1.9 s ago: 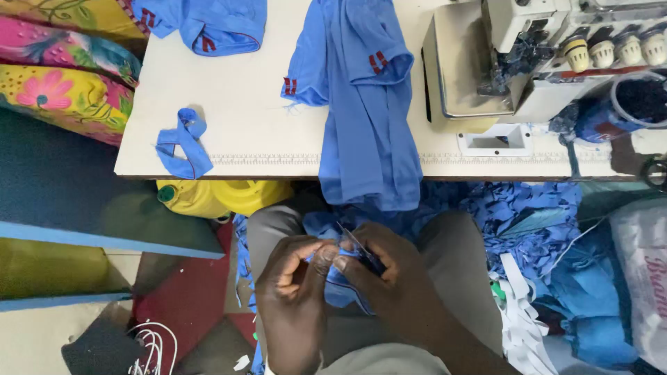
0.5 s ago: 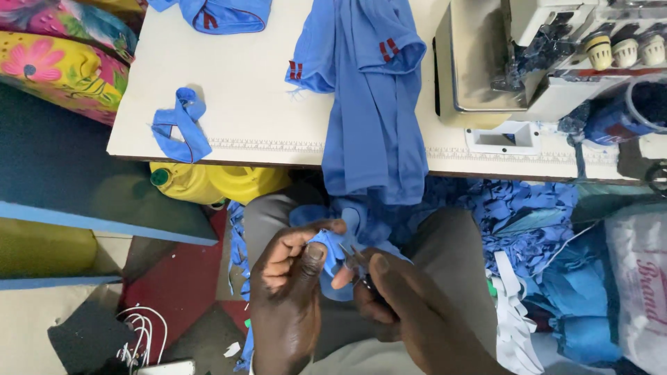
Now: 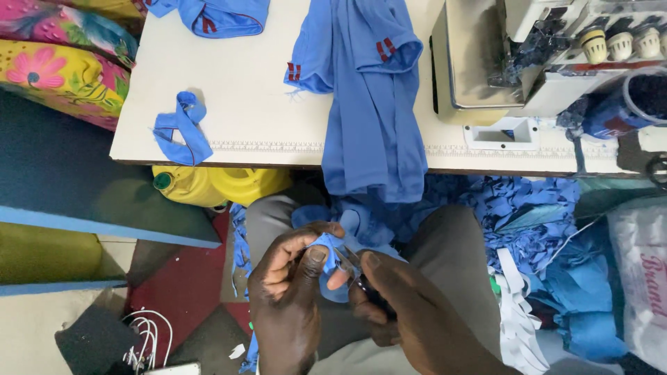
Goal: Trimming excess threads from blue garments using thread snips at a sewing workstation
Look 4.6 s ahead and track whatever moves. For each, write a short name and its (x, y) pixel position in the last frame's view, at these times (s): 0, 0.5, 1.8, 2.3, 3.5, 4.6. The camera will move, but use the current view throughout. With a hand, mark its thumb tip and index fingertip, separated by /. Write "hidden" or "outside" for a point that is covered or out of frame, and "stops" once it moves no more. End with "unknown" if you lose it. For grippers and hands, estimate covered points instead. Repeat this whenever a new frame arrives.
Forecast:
dark-handled thread snips: (361, 278) (372, 275) (361, 234) (372, 270) (356, 277) (375, 245)
blue fabric collar piece with red piping: (336, 258) (344, 265) (340, 275) (335, 254) (335, 251) (332, 250)
left hand: (322, 248)/(323, 241) (333, 260)/(356, 255) (312, 240)/(318, 248) (310, 239)/(319, 233) (325, 245)/(333, 232) (320, 240)/(328, 233)
right hand: (368, 254)/(341, 291) (372, 248)/(352, 285) (345, 244)/(340, 241) (390, 257)/(345, 270) (357, 257)/(341, 293) (387, 211)/(347, 268)

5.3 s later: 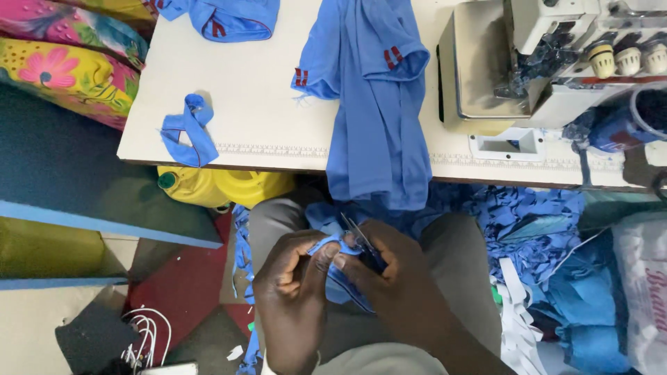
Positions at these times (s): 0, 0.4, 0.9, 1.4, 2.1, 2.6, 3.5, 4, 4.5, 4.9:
dark-handled thread snips: (366, 248) (374, 237) (368, 261) (351, 278) (351, 273) (345, 255) (360, 272) (346, 270) (343, 272) (347, 268)
blue fabric collar piece with red piping: (339, 266) (337, 275) (333, 255) (325, 247) (335, 235) (348, 228) (338, 244) (331, 237) stops
left hand: (328, 244)/(334, 245) (317, 239)/(323, 248) (302, 236)/(308, 238) (307, 239)/(314, 254) (320, 234)/(330, 241) (325, 241)/(336, 252) (325, 251)/(338, 275) (308, 241)/(328, 247) (298, 245)/(316, 244) (313, 248)/(326, 249)
right hand: (339, 251)/(347, 256) (351, 250)/(353, 245) (390, 248)/(346, 263) (358, 254)/(349, 298) (354, 249)/(357, 308) (352, 263)/(331, 276) (354, 259)/(345, 273) (349, 242)/(328, 286) (347, 242)/(334, 288) (349, 234)/(350, 292)

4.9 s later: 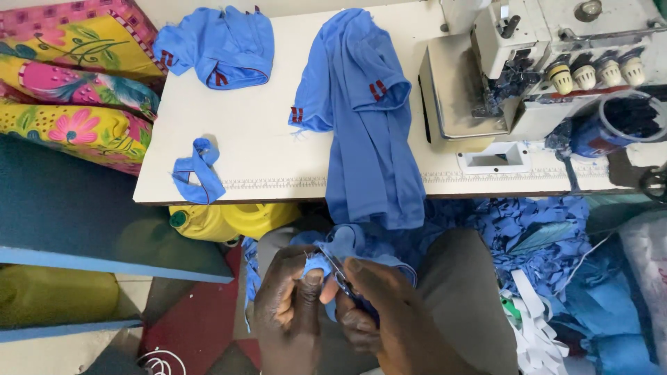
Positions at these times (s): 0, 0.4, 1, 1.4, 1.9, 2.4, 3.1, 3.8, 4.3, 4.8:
dark-handled thread snips: (347, 286) (383, 241) (357, 266) (364, 257) (377, 269) (354, 300) (357, 293) (381, 238) (354, 273) (371, 251)
blue fabric collar piece with red piping: (331, 258) (342, 276) (336, 292) (334, 301) (332, 281) (328, 265) (329, 264) (337, 281) (330, 294) (346, 300)
left hand: (313, 270)/(326, 271) (314, 272)/(326, 266) (320, 270)/(328, 265) (310, 266)/(320, 285) (306, 264)/(321, 284) (307, 267)/(322, 276) (321, 271)/(324, 266) (293, 270)/(307, 276) (321, 273)/(321, 273) (323, 275)/(330, 279)
right hand: (347, 255)/(352, 309) (392, 237)/(377, 260) (333, 269)/(337, 278) (343, 277)/(343, 270) (394, 261)/(351, 271) (362, 281)/(333, 307) (359, 265)/(336, 300) (381, 249)/(357, 248) (332, 270)/(335, 277) (348, 270)/(350, 268)

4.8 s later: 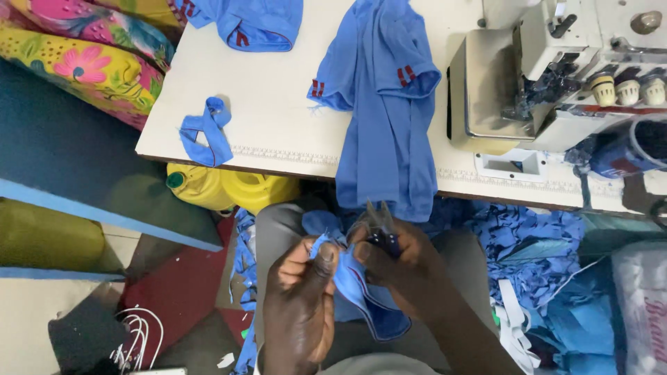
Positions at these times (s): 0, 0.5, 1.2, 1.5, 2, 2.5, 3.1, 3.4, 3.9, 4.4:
dark-handled thread snips: (384, 231) (388, 225) (347, 279) (346, 281) (348, 285) (338, 288) (350, 286) (397, 248) (389, 241) (379, 236)
blue fabric collar piece with red piping: (351, 276) (350, 267) (329, 244) (336, 247) (343, 247) (347, 247) (352, 250) (350, 252) (350, 265) (350, 259)
left hand: (331, 248)/(336, 254) (333, 235)/(355, 225) (308, 228)/(316, 238) (317, 236)/(322, 244) (315, 240)/(316, 245) (318, 243)/(318, 247) (338, 253)/(343, 274) (320, 242)/(324, 246) (338, 236)/(335, 241) (344, 241)/(342, 232)
right hand: (358, 246)/(358, 245) (355, 238)/(363, 236) (364, 303)/(353, 271) (357, 257)/(340, 285) (360, 255)/(339, 302) (350, 269)/(326, 301) (366, 270)/(349, 272) (421, 233)/(374, 272) (362, 238)/(361, 251) (349, 243)/(357, 241)

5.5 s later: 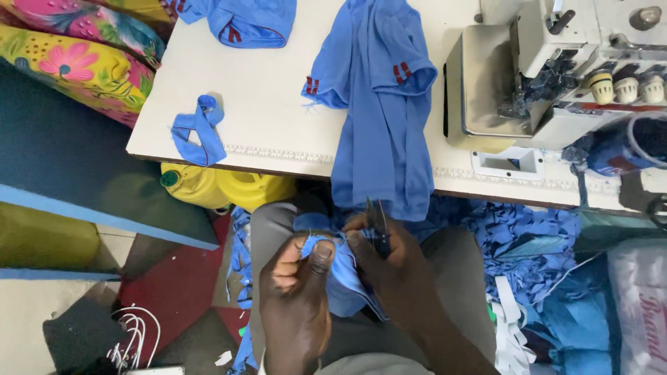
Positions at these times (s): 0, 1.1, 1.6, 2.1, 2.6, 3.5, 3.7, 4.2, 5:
dark-handled thread snips: (379, 230) (349, 283) (350, 281) (369, 270) (371, 248) (385, 236) (382, 232) (351, 275) (350, 275)
blue fabric collar piece with red piping: (342, 273) (329, 244) (336, 244) (338, 257) (341, 275) (345, 275) (344, 267) (331, 242) (339, 239)
left hand: (328, 243)/(332, 242) (309, 235)/(325, 231) (315, 238)/(331, 238) (343, 251)/(349, 276) (326, 245)/(326, 245) (324, 247)/(332, 246) (324, 247)/(329, 235) (309, 241)/(317, 239) (320, 245)/(326, 247)
right hand: (351, 232)/(349, 239) (359, 258)/(327, 295) (359, 254)/(335, 285) (370, 236)/(351, 283) (344, 255)/(343, 254) (360, 248)/(355, 245) (355, 242)/(353, 238) (359, 259)/(356, 310) (360, 263)/(326, 287)

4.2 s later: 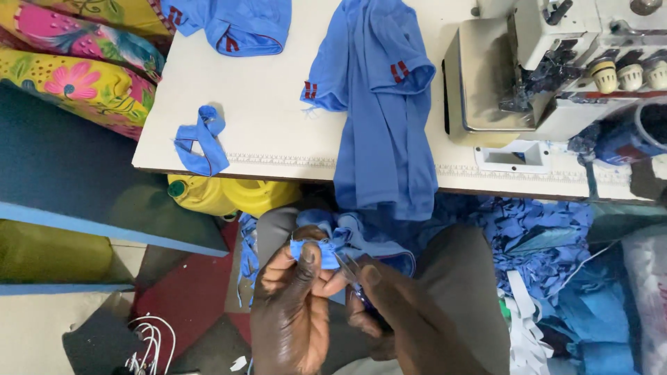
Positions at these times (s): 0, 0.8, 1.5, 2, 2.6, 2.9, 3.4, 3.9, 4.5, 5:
dark-handled thread snips: (356, 283) (356, 282) (358, 285) (357, 288) (362, 291) (374, 287) (369, 273) (381, 258) (417, 231) (399, 245)
blue fabric collar piece with red piping: (336, 250) (343, 247) (345, 252) (349, 251) (355, 254) (355, 260) (339, 274) (336, 277) (374, 263) (369, 278)
left hand: (313, 250)/(321, 247) (324, 254)/(330, 256) (311, 258)/(322, 248) (319, 265)/(328, 264) (334, 265)/(338, 260) (354, 277)/(357, 273) (322, 256)/(331, 263) (305, 238)/(313, 267) (337, 263)/(335, 243) (359, 270)/(361, 247)
right hand: (364, 267)/(364, 318) (365, 271)/(332, 296) (370, 277)/(322, 284) (370, 279)/(327, 290) (366, 268)/(340, 298) (370, 261)/(360, 308) (345, 286)/(340, 256) (351, 263)/(341, 264) (380, 246)/(375, 239) (361, 267)/(354, 251)

